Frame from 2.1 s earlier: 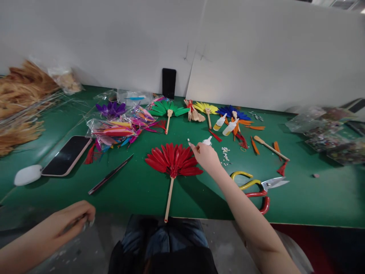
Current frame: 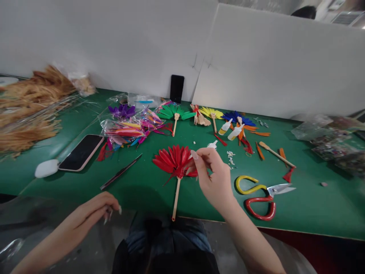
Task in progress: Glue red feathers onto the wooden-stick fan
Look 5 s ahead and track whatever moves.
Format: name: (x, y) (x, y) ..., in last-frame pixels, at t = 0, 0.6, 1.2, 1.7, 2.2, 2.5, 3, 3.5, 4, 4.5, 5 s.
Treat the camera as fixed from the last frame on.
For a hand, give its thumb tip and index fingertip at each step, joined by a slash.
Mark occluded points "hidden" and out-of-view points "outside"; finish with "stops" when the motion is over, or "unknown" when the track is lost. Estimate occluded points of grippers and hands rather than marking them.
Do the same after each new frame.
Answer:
single red feather: (180, 167) (149, 163) stops
right hand: (195, 156)/(195, 161) (159, 156)/(155, 147) (174, 181)/(162, 177) (180, 179)/(170, 177) (184, 181)/(175, 178) (185, 182)/(177, 176) (187, 179)/(175, 176) (188, 177)/(179, 173) (188, 176)/(179, 173) (219, 210)/(218, 226) (230, 199)/(227, 195)

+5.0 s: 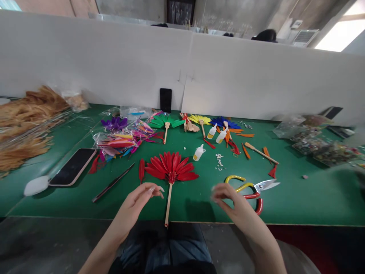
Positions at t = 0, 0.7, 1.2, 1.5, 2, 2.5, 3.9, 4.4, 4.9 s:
small white glue bottle with yellow label: (198, 153) (202, 151) (176, 187) (154, 178) (171, 163) (174, 162) stops
left hand: (155, 189)/(160, 191) (156, 192)/(160, 195) (166, 184)/(176, 190) (151, 171)/(149, 182) (178, 166)/(169, 166) (183, 166)/(171, 167) (183, 167)/(172, 168) stops
right hand: (216, 197)/(214, 195) (198, 152)/(198, 150) (165, 194)/(168, 182) (171, 215)/(180, 168) (172, 171)/(172, 168) (174, 170)/(175, 166) (173, 171)/(179, 170) stops

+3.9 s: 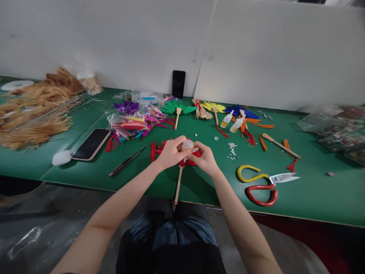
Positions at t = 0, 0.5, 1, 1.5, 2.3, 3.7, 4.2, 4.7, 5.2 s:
small white glue bottle with yellow label: (188, 147) (188, 147) (188, 148) (186, 147) (190, 148) (178, 138) (178, 138) (177, 141) (177, 142)
left hand: (196, 150)/(184, 151) (196, 150)/(184, 151) (193, 151)/(183, 152) (192, 150)/(181, 151) (197, 153)/(185, 151) (172, 128)/(173, 139) (173, 128)/(173, 139) (172, 131)/(173, 142) (171, 133)/(173, 144)
right hand: (185, 153)/(190, 153) (185, 153)/(191, 153) (185, 154)/(192, 155) (183, 153)/(191, 154) (188, 154)/(194, 154) (197, 153)/(194, 144) (196, 154)/(193, 149) (198, 152)/(193, 147) (199, 151)/(193, 150)

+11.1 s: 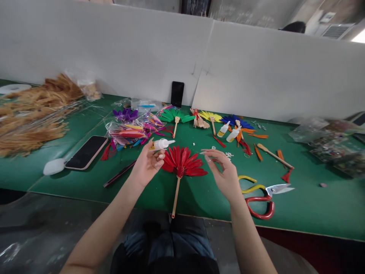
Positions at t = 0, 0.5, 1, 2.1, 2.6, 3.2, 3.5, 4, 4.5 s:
small white glue bottle with yellow label: (161, 144) (147, 122) (175, 124) (207, 135) stops
single red feather: (151, 159) (151, 159) (151, 159) (151, 159) (151, 159) (149, 163) (143, 164) (161, 151) (193, 151)
left hand: (154, 142)/(162, 145) (143, 119)/(154, 127) (172, 118)/(181, 125) (210, 144)/(205, 136) (179, 130)/(178, 131) (151, 165)/(144, 165) (142, 170)/(142, 168) (164, 154)/(159, 157) (198, 156)/(187, 158)
right hand: (208, 158)/(203, 156) (209, 154)/(204, 154) (211, 153)/(206, 153) (213, 152)/(208, 149) (210, 154)/(205, 151) (202, 163)/(197, 161) (200, 168)/(196, 167) (207, 177)/(203, 178) (202, 188)/(198, 186)

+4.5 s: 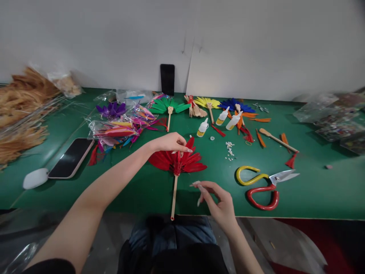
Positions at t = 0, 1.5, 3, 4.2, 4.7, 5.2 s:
single red feather: (188, 148) (183, 136) (191, 151) (181, 153) (180, 149) (180, 149)
left hand: (194, 152)/(182, 155) (187, 136)/(179, 137) (197, 151)/(190, 153) (194, 141)/(188, 143) (176, 197)/(175, 160) (175, 204)/(174, 165)
right hand: (201, 188)/(196, 186) (186, 207)/(186, 194) (176, 200)/(183, 193) (172, 198)/(179, 187) (205, 175)/(205, 166) (207, 170)/(208, 162)

